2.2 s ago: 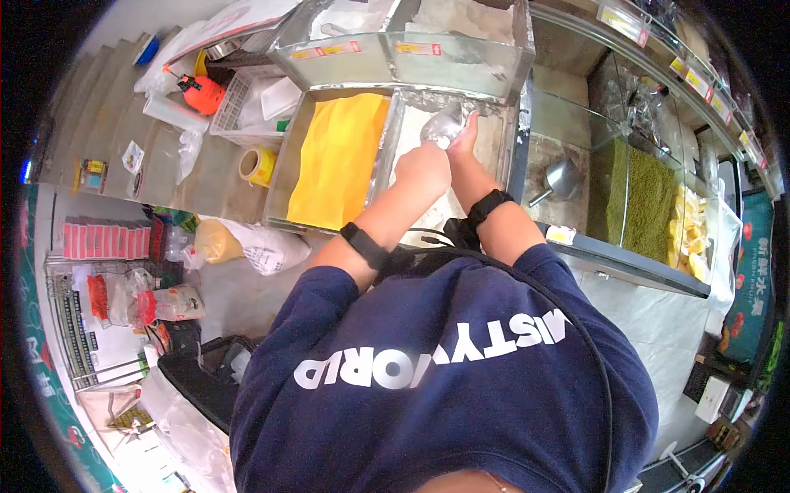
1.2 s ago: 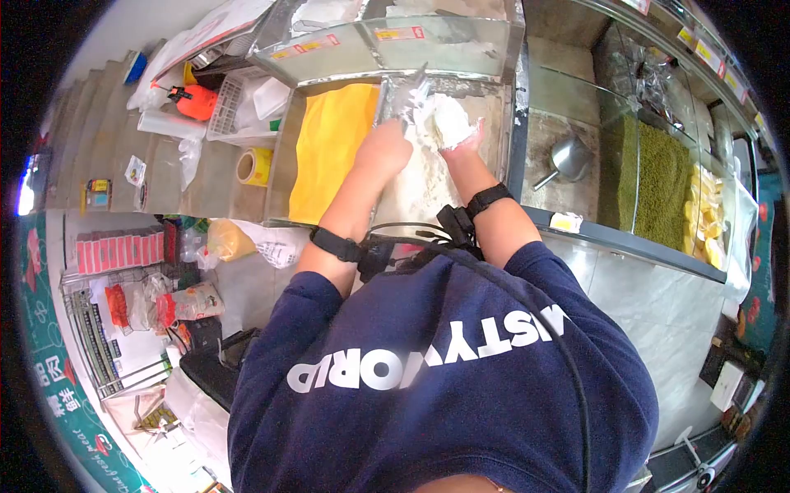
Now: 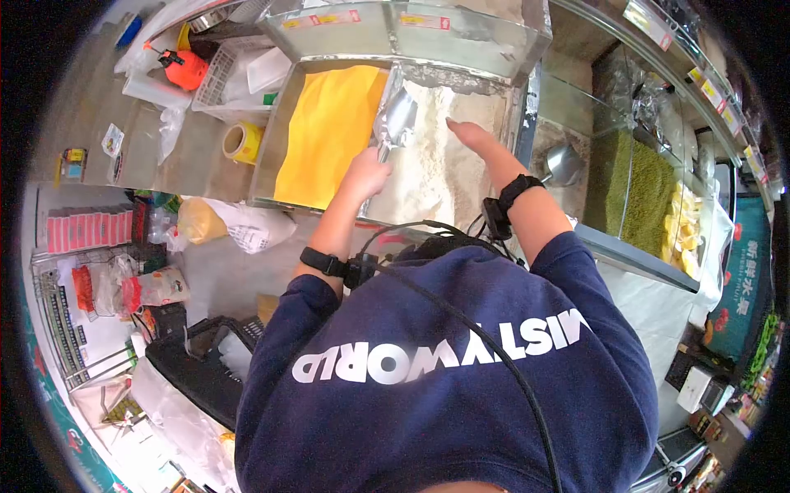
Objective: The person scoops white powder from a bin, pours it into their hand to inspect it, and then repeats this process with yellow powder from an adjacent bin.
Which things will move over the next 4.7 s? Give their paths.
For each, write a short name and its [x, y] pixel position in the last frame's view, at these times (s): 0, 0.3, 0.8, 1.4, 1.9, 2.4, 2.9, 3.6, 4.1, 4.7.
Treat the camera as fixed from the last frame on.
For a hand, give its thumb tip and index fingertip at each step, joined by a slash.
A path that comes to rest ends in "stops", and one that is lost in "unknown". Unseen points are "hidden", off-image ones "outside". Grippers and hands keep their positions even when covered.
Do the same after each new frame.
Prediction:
metal scoop: [397, 117] [397, 152] [389, 152] [313, 169] [268, 174] [314, 83] [335, 109] [356, 67] [315, 123] [303, 166]
left hand: [384, 166]/[380, 163] [361, 175]/[357, 170] [363, 193]/[361, 183] [320, 214]/[317, 214] [267, 215]/[268, 214] [296, 103]/[300, 94] [320, 110]/[320, 111] [339, 72]/[340, 73] [298, 128]/[297, 129] [305, 182]/[298, 185]
right hand: [442, 123]/[455, 129] [459, 118]/[458, 127] [458, 158]/[468, 153] [419, 150]/[421, 145] [327, 131]/[334, 108] [317, 173]/[323, 161] [336, 165]/[342, 163] [335, 167]/[340, 166] [338, 170]/[341, 166] [342, 141]/[351, 139]

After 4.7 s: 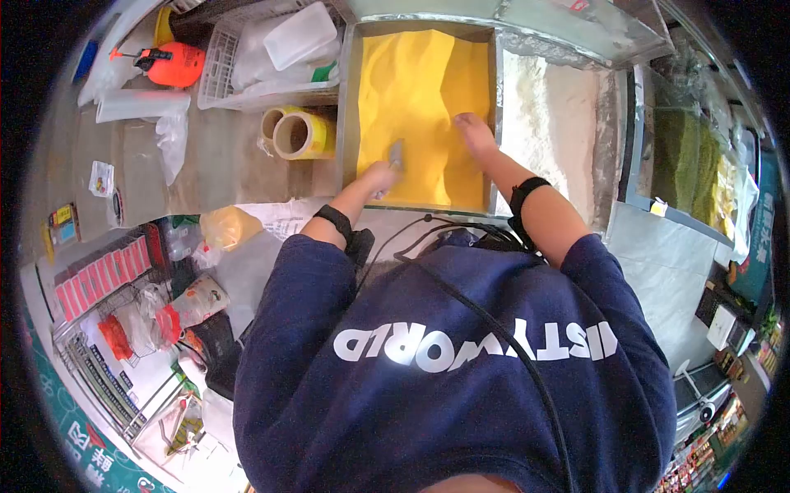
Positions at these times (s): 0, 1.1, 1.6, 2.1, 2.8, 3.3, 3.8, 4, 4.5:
metal scoop: [396, 155] [406, 133] [415, 145] [407, 176] [395, 184] [397, 187] [401, 189] [407, 188] [416, 193]
left hand: [403, 176]/[395, 180] [405, 155]/[412, 138] [396, 162]/[396, 159] [379, 194]/[380, 190] [361, 196]/[360, 193] [368, 196]/[366, 196] [373, 201]/[373, 197] [375, 201]/[376, 194] [383, 194]/[381, 192]
right hand: [453, 125]/[457, 120] [452, 135]/[459, 125] [451, 143]/[455, 134] [457, 172]/[454, 163] [452, 176]/[455, 167] stops

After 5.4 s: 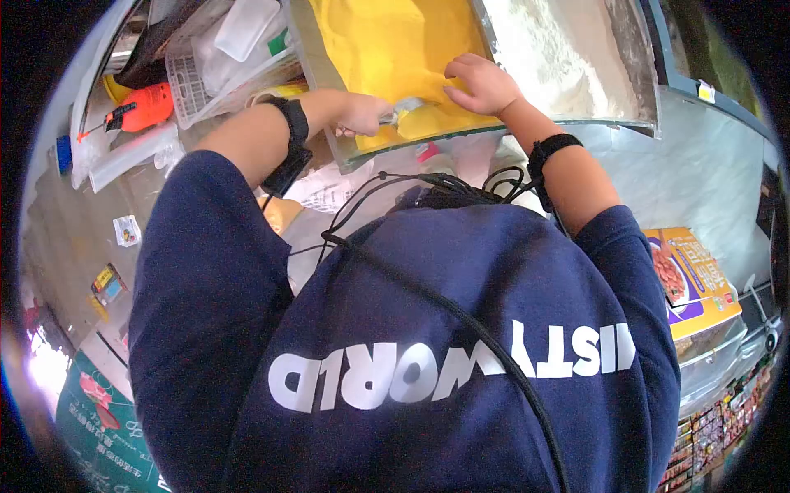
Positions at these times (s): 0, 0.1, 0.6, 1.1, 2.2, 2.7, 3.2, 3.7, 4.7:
metal scoop: [405, 108] [403, 107] [401, 77] [362, 71] [376, 98] [380, 82] [371, 83] [393, 87] [393, 87]
left hand: [365, 130]/[384, 127] [368, 138]/[383, 133] [377, 147]/[377, 133] [324, 141]/[321, 130] [341, 179]/[337, 166] [333, 159]/[336, 149] [352, 134]/[350, 130] unknown
right hand: [449, 89]/[452, 77] [447, 86]/[450, 71] [430, 52]/[431, 50] [406, 46]/[403, 49] [423, 94]/[424, 78] [441, 108]/[443, 92] [463, 47]/[451, 21] [452, 24]/outside [449, 29]/[447, 11]

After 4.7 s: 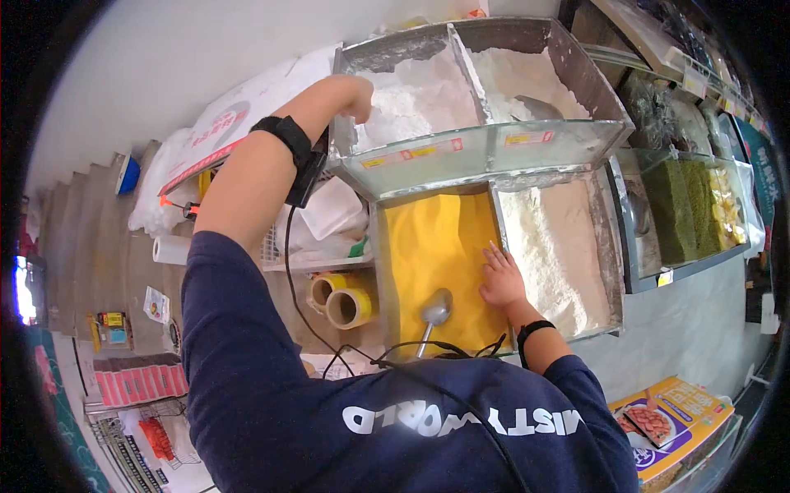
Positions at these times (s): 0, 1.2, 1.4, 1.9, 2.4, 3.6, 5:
clear plastic scoop: [377, 117] [391, 128] [395, 128] [411, 129] [414, 128] [410, 121] [419, 124]
left hand: [354, 121]/[349, 115] [359, 131]/[363, 127] [364, 136]/[369, 133] [374, 128]/[381, 126] [378, 126]/[384, 125] [375, 115]/[383, 114] [359, 130]/[363, 121]

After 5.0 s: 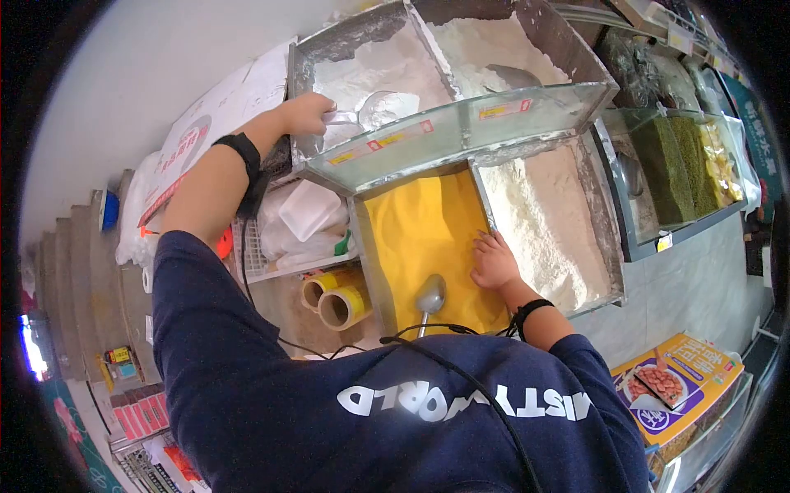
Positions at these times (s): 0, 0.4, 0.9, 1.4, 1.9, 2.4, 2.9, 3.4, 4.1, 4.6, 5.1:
clear plastic scoop: [383, 111] [382, 102] [345, 63] [323, 60] [334, 95] [329, 93] [329, 98] [326, 100] [321, 121] [306, 99] [316, 84]
left hand: [319, 128]/[323, 117] [326, 143]/[324, 137] [305, 119]/[299, 112] [289, 115]/[283, 106] [298, 137]/[292, 133] [292, 142]/[286, 134] [285, 146]/[281, 136] [304, 160]/[298, 161] [289, 175]/[279, 172] [278, 175]/[271, 167] [262, 146]/[261, 135]
right hand: [476, 269]/[479, 253] [477, 270]/[479, 252] [477, 270]/[479, 254] [476, 269]/[479, 251] [476, 270]/[480, 255] [478, 270]/[481, 255] [477, 272]/[481, 255] [478, 271]/[482, 257] [467, 215]/[466, 203] [404, 65]/[378, 61] [397, 77]/[369, 73]

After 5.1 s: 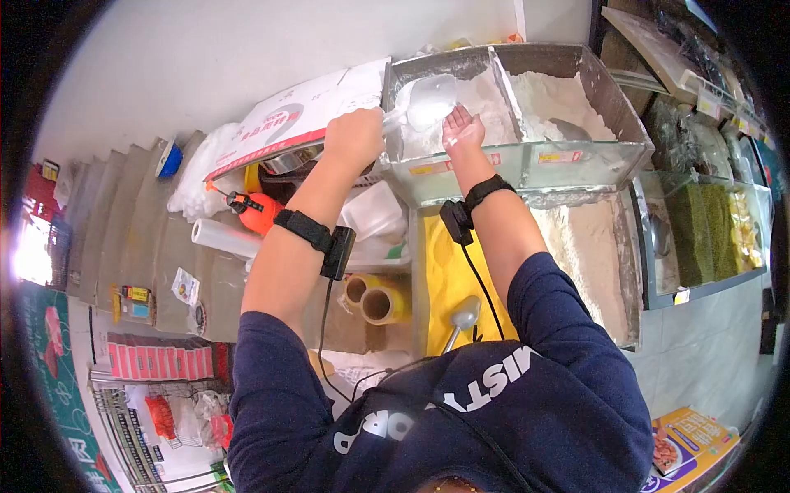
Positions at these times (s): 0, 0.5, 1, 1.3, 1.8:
clear plastic scoop: [427, 100] [415, 101] [407, 137] [414, 147] [414, 148]
left hand: [372, 135]/[372, 126] [380, 143]/[374, 144] [394, 176]/[389, 177] [404, 168]/[394, 161] [380, 275]/[368, 256]
right hand: [479, 114]/[456, 105] [479, 114]/[456, 104] [479, 89]/[461, 86] [494, 99]/[480, 89] [522, 121]/[518, 118]

